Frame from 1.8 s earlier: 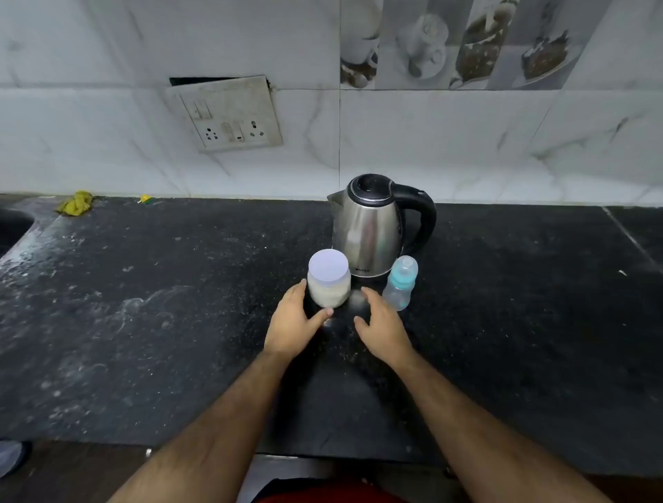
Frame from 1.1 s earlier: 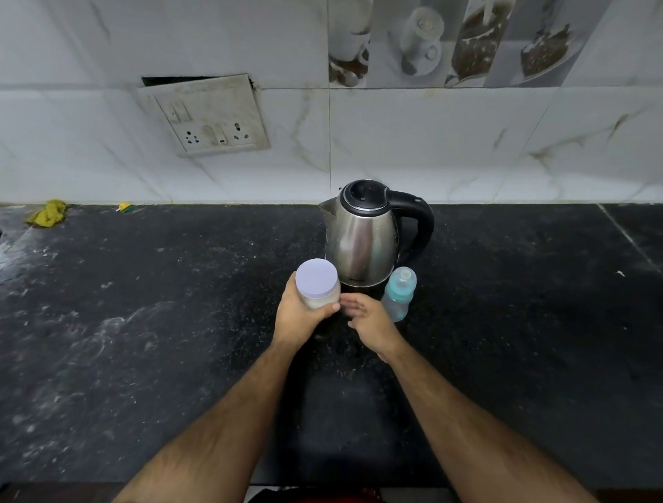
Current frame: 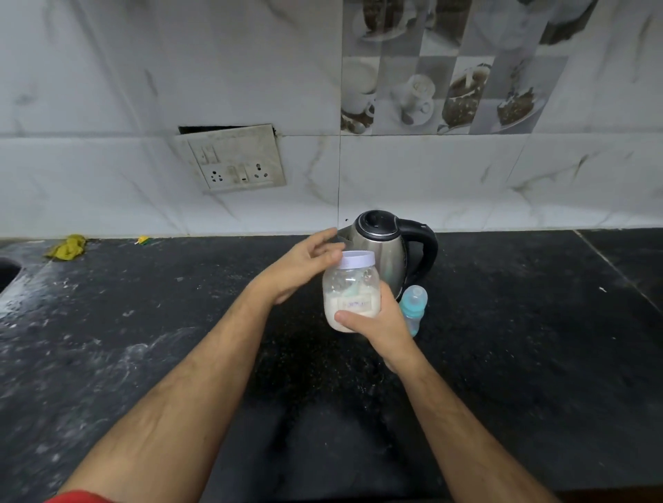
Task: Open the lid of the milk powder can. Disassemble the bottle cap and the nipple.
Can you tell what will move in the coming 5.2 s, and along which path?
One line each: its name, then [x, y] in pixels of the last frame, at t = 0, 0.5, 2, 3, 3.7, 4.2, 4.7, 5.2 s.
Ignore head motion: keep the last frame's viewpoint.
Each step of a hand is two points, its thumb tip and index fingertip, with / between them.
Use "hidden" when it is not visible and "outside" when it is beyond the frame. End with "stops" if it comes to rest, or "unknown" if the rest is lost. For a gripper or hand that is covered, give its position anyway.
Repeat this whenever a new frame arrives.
clear jar of milk powder: [351, 297] [352, 296] [358, 291] [343, 297] [341, 307] [339, 316] [318, 327] [309, 325]
round lavender lid: [354, 258] [356, 255] [355, 255] [332, 246] [279, 324] [273, 332] stops
left hand: [350, 259]/[338, 234] [372, 263]/[366, 246] [352, 268]/[346, 233] [352, 244]/[344, 243] [279, 325]/[270, 320] [274, 336]/[259, 329] [294, 339]/[303, 322] [288, 339]/[295, 318]
right hand: [336, 323]/[353, 288] [333, 315]/[359, 278] [341, 310]/[367, 274] [327, 321]/[351, 280] [329, 335]/[348, 299] [329, 346]/[346, 308] [310, 357]/[326, 318] [302, 355]/[316, 315]

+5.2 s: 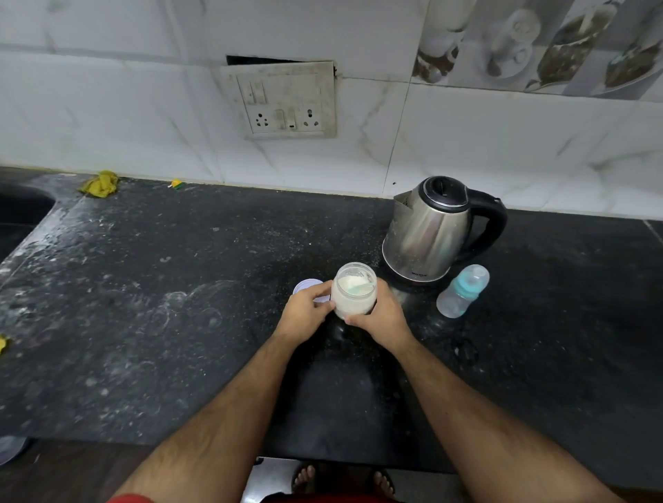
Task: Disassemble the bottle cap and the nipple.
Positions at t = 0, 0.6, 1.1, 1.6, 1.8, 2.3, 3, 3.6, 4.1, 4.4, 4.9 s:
clear baby bottle: [454, 301] [454, 301] [454, 301] [454, 305] [466, 318] [496, 342] [489, 353] [521, 348] [519, 352] [521, 349] [497, 333]
clear dome bottle cap: [474, 277] [474, 277] [474, 277] [473, 278] [486, 284] [526, 297] [530, 299] [483, 304] [475, 312] [509, 319] hidden
nipple with teal ring: [466, 286] [466, 286] [466, 286] [466, 289] [478, 296] [514, 312] [510, 323] [547, 317] [542, 319] [540, 311] [517, 291]
left hand: [333, 305]/[341, 284] [377, 343]/[384, 335] [444, 311]/[436, 291] [464, 301]/[461, 280] [489, 307]/[475, 281] [528, 313]/[519, 296] [529, 311]/[522, 294] [488, 321]/[475, 294] [480, 329]/[461, 287] [516, 292]/[503, 284] [551, 307]/[555, 310]
right hand: [346, 323]/[362, 283] [399, 323]/[405, 316] [467, 316]/[486, 303] [455, 306]/[463, 286] [466, 318]/[477, 300] [501, 342]/[498, 319] [496, 352]/[501, 333] [526, 343]/[540, 326] [525, 345]/[536, 326] [527, 340]/[530, 322] [498, 344]/[487, 328]

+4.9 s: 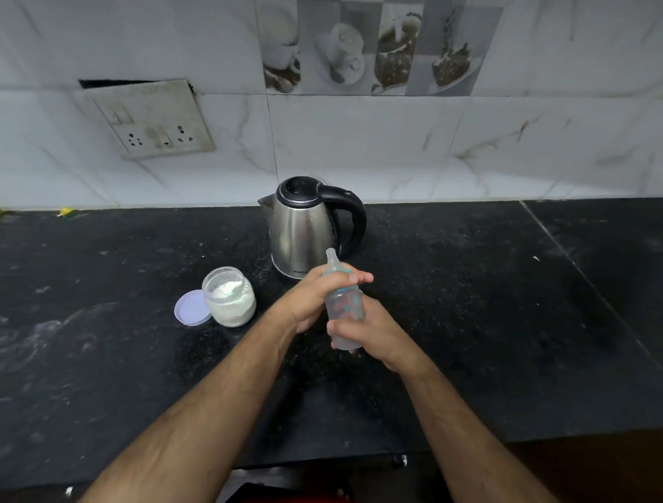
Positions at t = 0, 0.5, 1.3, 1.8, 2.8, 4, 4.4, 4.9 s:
clear baby bottle: [345, 315] [342, 304] [345, 307] [342, 309] [346, 312] [361, 298] [361, 296] [337, 312]
nipple with teal ring: [337, 271] [329, 271] [340, 276] [335, 281] [338, 280] [320, 295] [316, 299] [314, 299]
left hand: [361, 281]/[370, 284] [355, 267]/[347, 279] [349, 257]/[356, 269] [343, 269]/[345, 260] [341, 287]/[346, 279] [328, 304]/[319, 287] [323, 311]/[307, 284] [315, 314]/[319, 305]
right hand: [328, 324]/[327, 311] [322, 314]/[341, 303] [327, 321]/[338, 308] [326, 324]/[338, 311] [330, 325]/[346, 307] [345, 312]/[367, 287] [345, 310]/[364, 284] [324, 329]/[337, 298]

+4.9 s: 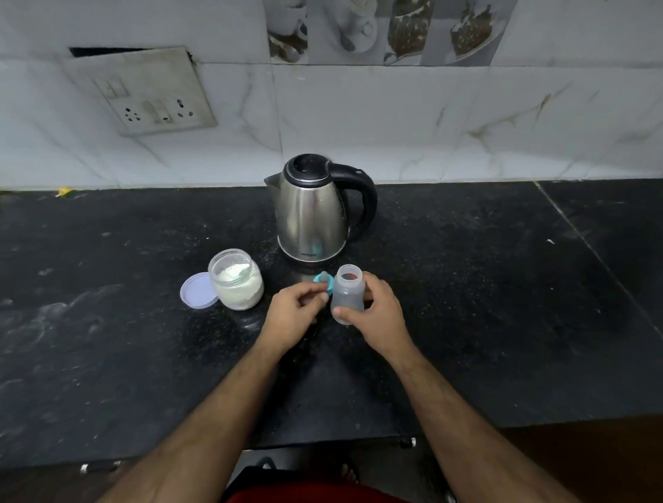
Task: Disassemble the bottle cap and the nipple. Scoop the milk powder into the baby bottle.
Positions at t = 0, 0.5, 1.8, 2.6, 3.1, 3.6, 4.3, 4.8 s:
clear baby bottle: [348, 296] [292, 309] [283, 310] stops
small mint green scoop: [241, 274] [241, 274] hidden [238, 271] [240, 273] [242, 276] [243, 278] [254, 266]
left hand: [325, 297]/[329, 288] [275, 320]/[282, 307] [239, 297]/[225, 260] [243, 298]/[226, 260] [249, 301]/[236, 262] [248, 302]/[233, 260] [250, 300]/[235, 262] [244, 300]/[225, 259]
right hand: [335, 313]/[348, 281] [284, 330]/[289, 296] [240, 263]/[247, 259] [249, 266]/[251, 270] [248, 277]/[251, 275] [250, 275]/[257, 283] [260, 277]/[262, 287] [276, 268]/[277, 281]

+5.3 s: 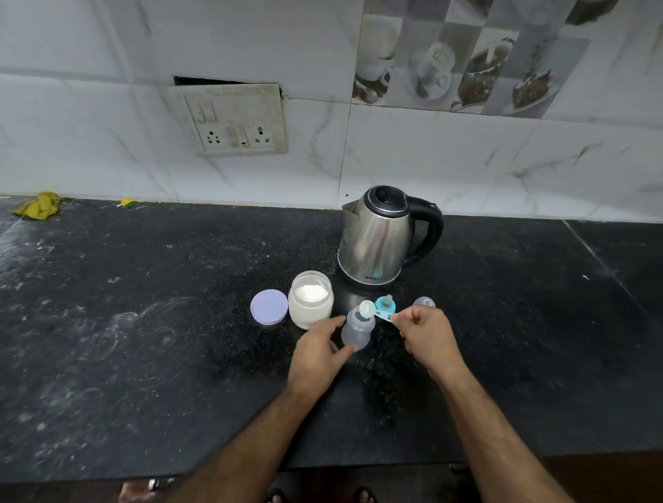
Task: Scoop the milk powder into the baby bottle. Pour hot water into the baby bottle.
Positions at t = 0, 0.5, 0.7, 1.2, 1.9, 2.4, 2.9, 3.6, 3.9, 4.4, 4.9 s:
clear jar of milk powder: [311, 301] [311, 301] [311, 301] [311, 301] [311, 301] [311, 301] [309, 301] [297, 299] stops
small mint green scoop: [375, 312] [374, 317] [372, 317] [371, 319] [375, 314] [327, 280] [312, 294] [303, 293] stops
left hand: [356, 351]/[346, 320] [365, 341]/[357, 310] [364, 341]/[357, 310] [364, 339]/[356, 310] [364, 343]/[352, 308] [302, 321]/[292, 317] [318, 321]/[288, 285] [302, 319]/[268, 283] [337, 352]/[322, 330] [377, 343]/[344, 306] [373, 334]/[362, 309]
right hand: [394, 316]/[401, 335] [391, 319]/[389, 322] [386, 332]/[388, 333] [389, 334]/[391, 337] [392, 325]/[390, 322] [349, 274]/[345, 277] [322, 277]/[319, 282] [330, 282]/[321, 281] [376, 271]/[367, 265] [431, 235]/[450, 210] [419, 235]/[421, 230]

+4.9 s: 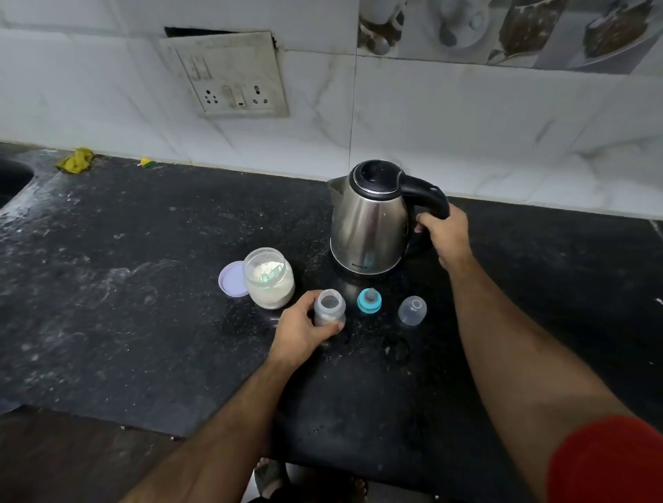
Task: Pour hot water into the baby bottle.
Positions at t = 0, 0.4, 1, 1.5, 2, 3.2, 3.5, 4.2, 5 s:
clear baby bottle: [329, 310] [331, 311] [330, 311] [329, 313] [325, 324] [320, 323] [321, 323] [317, 324] [314, 327]
steel electric kettle with black handle: [371, 219] [371, 219] [387, 203] [417, 276] [413, 371] [409, 355] [409, 358] [408, 361] [411, 366]
left hand: [341, 329]/[333, 300] [340, 329]/[334, 300] [341, 328]/[334, 302] [340, 330]/[331, 300] [335, 338]/[328, 307] [321, 343]/[326, 304] [324, 342]/[327, 304] [320, 343]/[323, 306] [318, 346]/[321, 309]
right hand: [421, 223]/[421, 217] [420, 217]/[422, 213] [452, 197]/[456, 196] [508, 270]/[513, 272] [499, 370]/[499, 372] [482, 327]/[487, 335] [481, 324]/[486, 331] [479, 326]/[486, 334] [484, 329]/[489, 331]

